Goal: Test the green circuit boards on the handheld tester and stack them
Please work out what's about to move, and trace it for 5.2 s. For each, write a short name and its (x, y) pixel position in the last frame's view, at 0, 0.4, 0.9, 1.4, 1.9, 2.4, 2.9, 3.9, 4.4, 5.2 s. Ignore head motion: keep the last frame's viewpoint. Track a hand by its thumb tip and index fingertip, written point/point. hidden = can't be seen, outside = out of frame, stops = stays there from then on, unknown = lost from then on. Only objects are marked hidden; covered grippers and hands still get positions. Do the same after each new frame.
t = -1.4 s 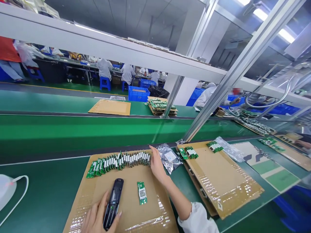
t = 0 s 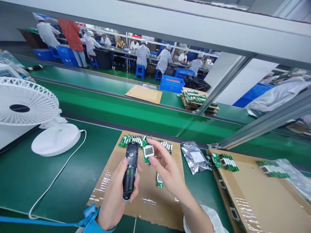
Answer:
black handheld tester: (130, 170) (130, 164) (120, 164) (120, 167) (120, 167) (120, 167) (121, 167) (127, 168) (131, 173) (137, 185)
green circuit board with display: (148, 151) (147, 165) (137, 159) (135, 168) (135, 168) (134, 168) (135, 168) (143, 166) (153, 161) (144, 166)
small bunch of green circuit boards: hidden hidden (171, 146) (169, 148) (171, 150) (178, 155) (177, 162) (174, 149) stops
left hand: (129, 158)/(139, 162) (142, 162)/(136, 159) (134, 163)/(125, 167) (132, 169)/(126, 169) (133, 170)/(126, 169) (132, 170)/(126, 169) (133, 171)/(125, 169) (138, 167)/(133, 170) (133, 162)/(141, 168) (139, 171)/(142, 185)
right hand: (150, 157)/(147, 142) (150, 157)/(146, 150) (169, 147)/(161, 135) (171, 143)/(165, 142) (172, 145)/(165, 144) (179, 162)/(175, 150) (177, 168)/(178, 157) (145, 168)/(149, 157) (148, 167)/(152, 158) (142, 173)/(142, 162)

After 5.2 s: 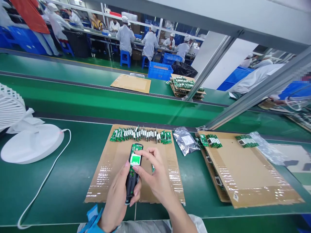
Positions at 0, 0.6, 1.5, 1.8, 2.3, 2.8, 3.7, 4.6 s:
black handheld tester: (132, 176) (133, 183) (129, 173) (129, 171) (128, 171) (127, 171) (127, 159) (133, 172)
green circuit board with display: (136, 158) (137, 160) (143, 160) (160, 158) (156, 159) stops
green circuit board with display: hidden hidden hidden hidden hidden (168, 136) (139, 164) (138, 156)
right hand: (136, 165)/(135, 153) (136, 173)/(134, 159) (132, 170)/(137, 162) (152, 160)/(154, 159) (163, 149)/(165, 146) (169, 138)/(171, 135) (142, 167)/(137, 157) (139, 162)/(137, 152)

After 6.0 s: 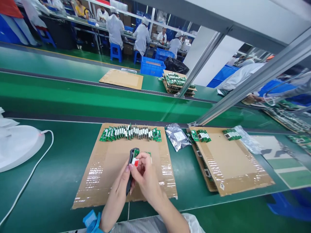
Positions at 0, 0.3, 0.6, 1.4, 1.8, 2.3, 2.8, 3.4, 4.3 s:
black handheld tester: (131, 170) (125, 167) (125, 167) (122, 166) (121, 163) (118, 164) (126, 172) (126, 174) (129, 172)
green circuit board with display: (136, 161) (151, 157) (148, 160) stops
green circuit board with display: (157, 135) (157, 135) (157, 135) (159, 135) (137, 160) (132, 163) (129, 158) (128, 158) (134, 160)
left hand: (129, 167)/(132, 166) (124, 161)/(130, 160) (124, 162)/(130, 162) (124, 160)/(129, 161) (130, 158)/(130, 159) (129, 158)/(128, 159) (123, 157)/(133, 167) (125, 159)/(130, 173) (128, 166)/(130, 174)
right hand: (132, 165)/(135, 159) (148, 157)/(151, 156) (148, 154)/(151, 150) (161, 137)/(163, 138) (138, 158)/(135, 156) (131, 168)/(131, 152) (131, 164)/(129, 153) (130, 164)/(127, 154) (128, 167)/(133, 157)

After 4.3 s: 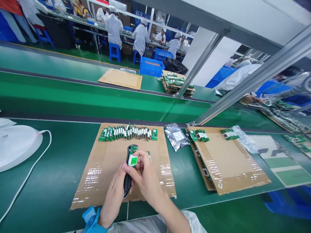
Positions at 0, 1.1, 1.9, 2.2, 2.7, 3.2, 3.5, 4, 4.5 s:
black handheld tester: (128, 172) (123, 165) (127, 165) (125, 169) (125, 169) (126, 170) (126, 171) stops
green circuit board with display: (133, 159) (145, 163) (145, 163) (145, 163) (145, 163) (145, 163) (145, 163) (145, 163) hidden
green circuit board with display: (155, 135) (157, 137) (140, 149) (130, 154) (130, 153) (130, 153) (130, 153) (130, 156) (132, 156)
left hand: (127, 166)/(129, 174) (121, 157)/(130, 163) (124, 153)/(134, 164) (123, 153)/(134, 165) (123, 154)/(133, 164) (124, 154)/(134, 164) (124, 155)/(132, 165) (125, 157)/(132, 168) (129, 160)/(132, 175)
right hand: (127, 166)/(132, 157) (156, 141)/(155, 132) (138, 156)/(140, 142) (131, 160)/(132, 149) (130, 160)/(129, 150) (131, 159)/(130, 149) (130, 161)/(129, 150) (130, 163)/(129, 151) (127, 164)/(131, 154)

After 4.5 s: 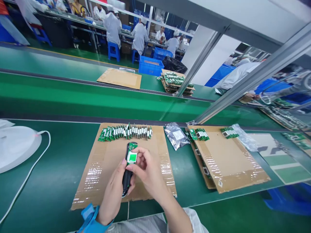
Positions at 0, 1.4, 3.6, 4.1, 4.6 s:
black handheld tester: (127, 172) hidden hidden (119, 163) (118, 163)
stack of green circuit boards: hidden (181, 146) hidden (210, 133) (210, 133)
right hand: (127, 164)/(131, 153) (176, 149)/(183, 138) unknown

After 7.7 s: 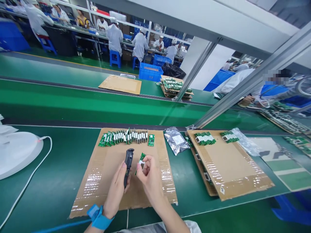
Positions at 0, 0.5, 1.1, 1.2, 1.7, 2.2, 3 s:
black handheld tester: (124, 176) (123, 169) (124, 169) (125, 169) (127, 171) (126, 175) (126, 177)
green circuit board with display: (142, 163) (142, 171) stops
green circuit board with display: (151, 140) (152, 139) (153, 146) (150, 148) (144, 155) (129, 162) (128, 161)
right hand: (138, 165)/(141, 163) (147, 144)/(152, 138) (157, 149)/(155, 143) (152, 154)/(153, 143) (143, 158)/(147, 145) (130, 167)/(130, 158) (128, 167)/(129, 156)

